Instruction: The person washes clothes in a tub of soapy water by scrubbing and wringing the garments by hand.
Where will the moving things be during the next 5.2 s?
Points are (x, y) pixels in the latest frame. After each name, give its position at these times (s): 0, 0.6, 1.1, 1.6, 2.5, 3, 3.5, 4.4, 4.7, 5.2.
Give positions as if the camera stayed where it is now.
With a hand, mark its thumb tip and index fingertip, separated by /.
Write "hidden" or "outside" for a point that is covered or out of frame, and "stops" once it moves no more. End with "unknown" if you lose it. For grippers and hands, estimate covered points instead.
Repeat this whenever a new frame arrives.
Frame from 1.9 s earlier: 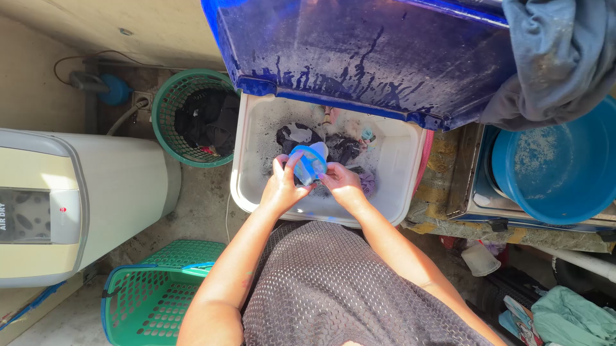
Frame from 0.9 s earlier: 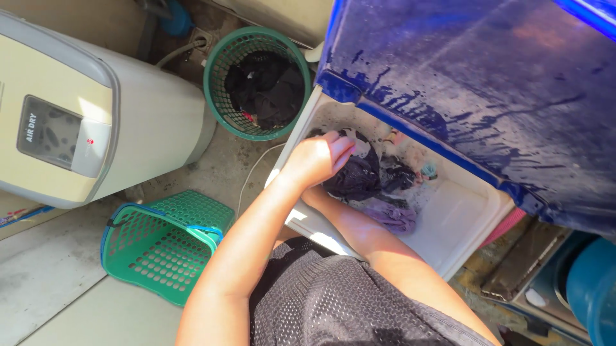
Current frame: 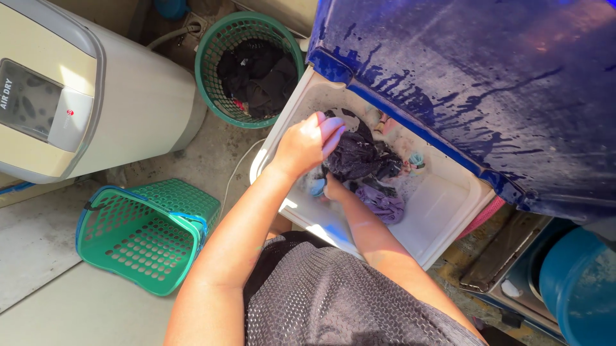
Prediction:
blue plastic cap: (318, 186) (332, 180) stops
black garment with gray band: hidden (339, 150) (363, 125) (409, 158) (387, 145) (381, 150) (393, 175) (386, 167) (399, 175) (413, 184)
left hand: (342, 136)/(339, 129) (365, 160)/(356, 157) (358, 115)/(361, 120) (377, 203)/(386, 157) (419, 180)/(425, 156) (358, 172)/(357, 155) (406, 162)/(416, 168) (386, 144)/(377, 144) (418, 163)/(426, 172) (438, 244)/(454, 234)
right hand: (324, 185)/(318, 172) (364, 195)/(369, 171) (405, 182)/(406, 173) (507, 229)/(506, 209) (411, 181)/(414, 163) (438, 198)/(446, 177) (452, 206)/(443, 190) (425, 187)/(448, 186) (410, 211)/(441, 217) (423, 179)/(412, 169)

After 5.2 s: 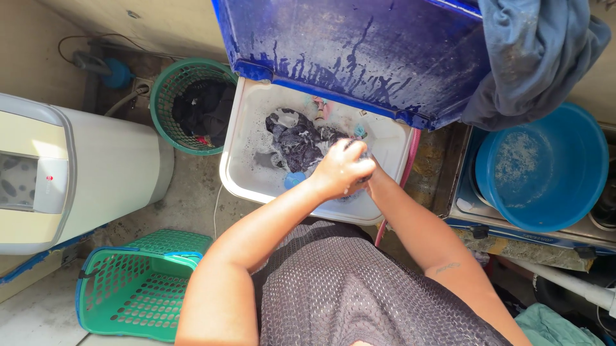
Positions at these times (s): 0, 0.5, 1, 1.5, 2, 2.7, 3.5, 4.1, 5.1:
black garment with gray band: (360, 160) (331, 169) (178, 122) (211, 110) stops
small black garment: hidden hidden hidden hidden (324, 154) (340, 152) (362, 138) (316, 134) (336, 140)
dark navy garment: (295, 140) (295, 140) (295, 140) (339, 146) (357, 141) stops
left hand: (364, 184)/(367, 169) (334, 192)/(332, 183) (136, 116)/(129, 125) (226, 136)/(210, 121) (228, 135)/(212, 123) (230, 134)/(213, 122) (325, 133)/(319, 123) (298, 135)/(296, 121) (334, 125)/(331, 115)
right hand: (353, 146)/(343, 142) (310, 171)/(319, 179) (270, 179)/(265, 171) (349, 160)/(352, 160) (279, 157)/(270, 141) (340, 153)/(335, 146) (394, 144)/(392, 137) (333, 152)/(333, 131) (355, 131)/(338, 135)

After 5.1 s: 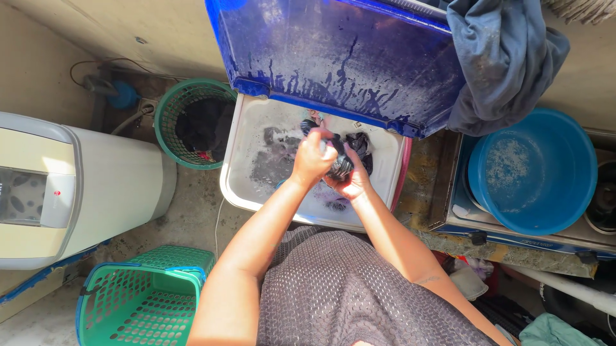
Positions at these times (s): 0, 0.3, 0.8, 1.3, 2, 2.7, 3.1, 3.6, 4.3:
small black garment: (332, 154) (343, 161) (311, 159) (180, 114) (205, 122) stops
blue-gray underwear: hidden hidden hidden hidden hidden hidden (302, 162) (368, 162) (330, 163)
left hand: (326, 141)/(323, 132) (343, 177)/(338, 173) (279, 143)/(283, 142) (187, 130)/(171, 129) (257, 180)/(257, 176) (252, 175)/(255, 175) (265, 184)/(267, 174) (332, 164)/(331, 142) (312, 151)/(303, 147)
right hand: (348, 145)/(332, 150) (331, 157)/(323, 162) (316, 142)/(312, 147) (296, 169)/(293, 161) (312, 176)/(312, 168) (279, 177)/(272, 175) (328, 176)/(325, 169) (413, 152)/(377, 143) (347, 146)/(346, 156)

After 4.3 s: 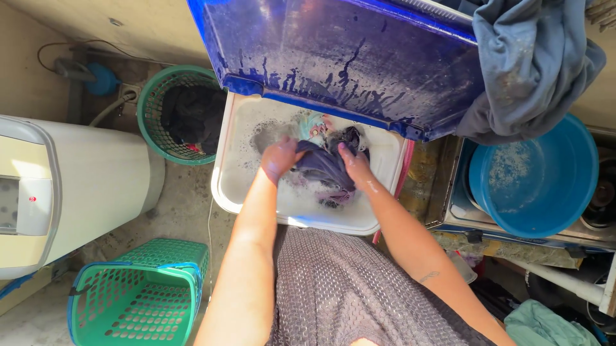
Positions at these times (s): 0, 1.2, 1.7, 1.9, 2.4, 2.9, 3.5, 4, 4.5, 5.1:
blue-gray underwear: (323, 163) (320, 169) (332, 158) (324, 156) (316, 152) (324, 168) (296, 158) (300, 161) (339, 166) (309, 131)
left hand: (305, 152)/(295, 146) (291, 137)/(282, 134) (326, 169)/(318, 156) (287, 148)/(287, 141) (283, 138)/(279, 134) (313, 168)/(320, 158) (273, 143)/(281, 143) (252, 135)/(259, 125) (338, 176)/(341, 151) (282, 139)/(268, 128)
right hand: (341, 146)/(340, 155) (339, 149)/(329, 156) (351, 151)/(338, 155) (363, 157)/(373, 142) (343, 171)/(344, 153) (326, 163)/(325, 158) (323, 184)/(317, 159) (350, 186)/(349, 174) (333, 173)/(337, 157) (324, 152)/(323, 137)

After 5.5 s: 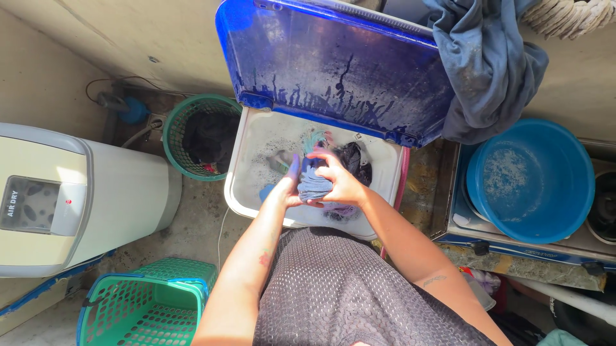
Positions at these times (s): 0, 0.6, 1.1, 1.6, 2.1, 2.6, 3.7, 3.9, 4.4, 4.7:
blue-gray underwear: (314, 180) (335, 167) (350, 180) (345, 184) (357, 191) (327, 186) (215, 157) stops
light blue patterned garment: (316, 141) (316, 141) (316, 141) (316, 141) (316, 141) (316, 141) (321, 176) (314, 172) (317, 145) (317, 145)
left hand: (295, 157)/(320, 172) (322, 157)/(322, 136) (326, 188)/(337, 180) (324, 159)/(338, 167) (357, 204)/(356, 196) (318, 194)/(318, 188) (233, 159)/(222, 144) (233, 161)/(227, 147) (233, 167)/(234, 156) (236, 161)/(237, 154)
right hand: (311, 202)/(314, 181) (363, 158)/(341, 155) (352, 161)/(361, 155) (324, 198)/(343, 178) (340, 174)/(335, 177) (308, 173)/(303, 179) (342, 196)/(339, 195) (320, 182)/(320, 182) (286, 176)/(287, 172) (308, 179)/(311, 177)

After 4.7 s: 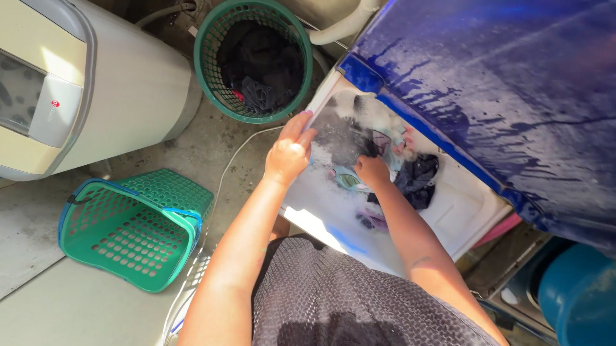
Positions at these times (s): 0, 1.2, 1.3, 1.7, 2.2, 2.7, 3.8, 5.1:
black underwear with navy band: (348, 142) (430, 202) (431, 205) (414, 211) (425, 206) (451, 211) (432, 190) (463, 206)
left hand: (307, 141)/(314, 133) (416, 185)/(420, 172) (430, 204)/(434, 190) (395, 193)/(410, 175) (369, 152)/(372, 139) (445, 246)/(448, 229) (451, 217)/(452, 192) (492, 236)/(488, 220)
right hand: (360, 166)/(362, 164) (440, 230)/(455, 212) (403, 225)/(432, 202) (435, 216)/(442, 209) (484, 239)/(494, 232) (463, 227)/(443, 204) (433, 177)/(410, 170) (451, 193)/(441, 185)

